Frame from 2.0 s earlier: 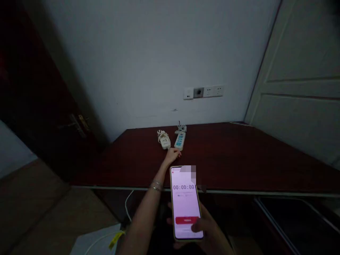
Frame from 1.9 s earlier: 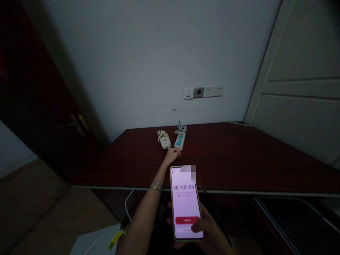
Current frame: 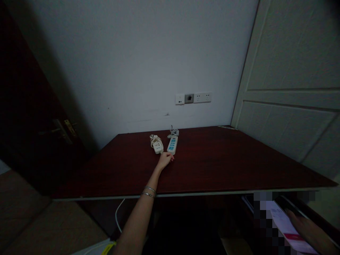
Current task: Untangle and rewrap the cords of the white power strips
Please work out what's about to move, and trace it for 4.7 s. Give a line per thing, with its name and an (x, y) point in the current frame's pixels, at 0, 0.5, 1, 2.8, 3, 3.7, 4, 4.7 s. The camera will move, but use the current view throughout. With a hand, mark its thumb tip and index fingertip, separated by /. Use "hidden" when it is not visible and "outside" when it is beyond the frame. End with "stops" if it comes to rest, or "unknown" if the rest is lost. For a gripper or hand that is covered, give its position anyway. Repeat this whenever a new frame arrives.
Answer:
white power strip with cord wrapped around it: (157, 144) (157, 144) (157, 144) hidden hidden (166, 124) (172, 129) (175, 133)

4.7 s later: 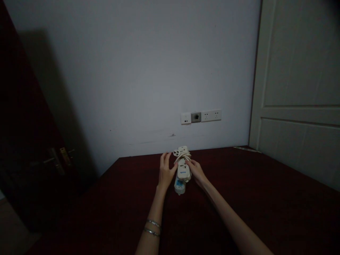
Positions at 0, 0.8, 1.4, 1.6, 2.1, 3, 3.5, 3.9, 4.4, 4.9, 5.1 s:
white power strip with cord wrapped around it: (184, 164) (181, 166) (179, 166) (179, 167) (180, 168) (180, 170) (180, 171) (179, 173) (179, 174) (180, 172) (181, 171)
left hand: (176, 163)/(171, 153) (175, 165)/(176, 162) (170, 158)/(180, 160) (172, 157)/(181, 159) (174, 157)/(183, 162) (176, 160)/(183, 164) (176, 159)/(184, 165) (179, 163)/(183, 167) (180, 164)/(182, 168) (178, 159)/(185, 164) (178, 158)/(187, 164)
right hand: (185, 160)/(185, 160) (184, 158)/(181, 161) (183, 158)/(180, 162) (184, 160)/(184, 162) (185, 165)/(181, 159) (184, 165)/(178, 158) (184, 164)/(179, 153) (182, 165)/(175, 159) (181, 165)/(174, 162) (180, 162)/(178, 159) (181, 163)/(182, 149)

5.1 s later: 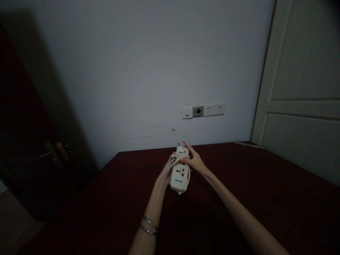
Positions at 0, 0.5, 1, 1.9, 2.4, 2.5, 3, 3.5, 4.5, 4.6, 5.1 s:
white power strip with cord wrapped around it: (181, 167) (181, 164) (178, 166) (178, 168) (179, 169) (179, 169) (180, 170) stops
left hand: (177, 153)/(187, 160) (169, 155)/(170, 158) (172, 162)/(170, 151) (172, 165)/(175, 157) (170, 164)/(176, 160) (170, 164)/(177, 159) (171, 166)/(178, 159) (173, 166)/(177, 159) (171, 170)/(176, 168) (172, 171)/(177, 167) (177, 170)/(173, 153)
right hand: (181, 159)/(181, 144) (183, 156)/(186, 146) (180, 157)/(179, 152) (179, 162)/(178, 155) (179, 162)/(179, 155) (180, 162)/(179, 155) (181, 162)/(180, 156) (181, 161)/(180, 158) (182, 167)/(180, 160) (183, 167)/(180, 161) (180, 162)/(178, 157)

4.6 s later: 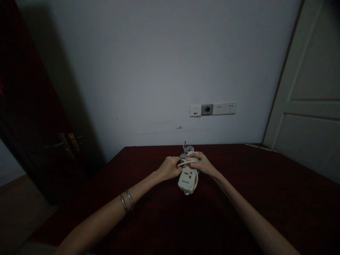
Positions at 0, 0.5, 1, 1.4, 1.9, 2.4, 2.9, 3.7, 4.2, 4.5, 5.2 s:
white power strip with cord wrapped around it: (189, 172) (187, 170) (178, 176) (178, 176) (179, 174) (178, 176) (178, 170) (179, 164) (184, 161) (184, 163) (184, 164)
left hand: (180, 168)/(184, 165) (185, 168)/(181, 150) (180, 175)/(181, 164) (182, 175)/(187, 173) (182, 172)/(188, 174) (179, 175)/(179, 161) (180, 170)/(175, 153) (182, 170)/(176, 148) (178, 163)/(176, 152) (176, 162)/(176, 163) (176, 163)/(176, 165)
right hand: (190, 165)/(187, 159) (188, 160)/(186, 155) (184, 167)/(179, 162) (183, 166)/(177, 161) (184, 165)/(179, 160) (188, 167)/(185, 163) (183, 166)/(181, 163) (181, 161)/(181, 159) (187, 158)/(185, 157) (186, 159)/(184, 157) (182, 165)/(181, 158)

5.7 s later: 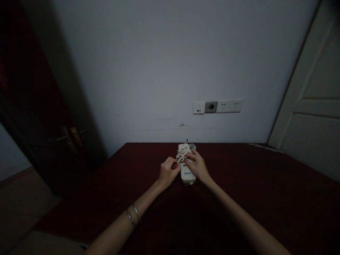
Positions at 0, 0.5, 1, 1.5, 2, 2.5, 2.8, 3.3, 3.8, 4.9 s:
right hand: (186, 160)/(183, 156) (190, 155)/(192, 149) (188, 153)/(184, 155) (187, 157)/(187, 157) (188, 157)/(188, 157) (187, 155)/(189, 154) (189, 155)/(191, 154) (188, 154)/(193, 153) (187, 157)/(192, 155) (186, 161)/(189, 159)

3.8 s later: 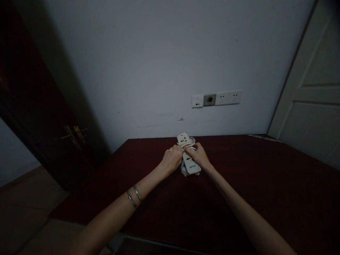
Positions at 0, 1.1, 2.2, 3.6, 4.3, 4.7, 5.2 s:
white power strip with cord wrapped around it: (188, 152) (188, 157) (187, 159) (186, 154) (191, 154) (195, 152) (193, 152)
left hand: (178, 153)/(179, 152) (177, 156)/(178, 156) (175, 158)/(176, 159) (178, 144)/(183, 144) (181, 143)/(182, 147) (187, 150)/(187, 149) (184, 150)/(185, 152)
right hand: (186, 149)/(191, 147) (185, 153)/(188, 151) (185, 155)/(188, 151) (186, 151)/(186, 148) (188, 153)/(193, 142) (193, 149)/(193, 146) (190, 150)/(192, 145)

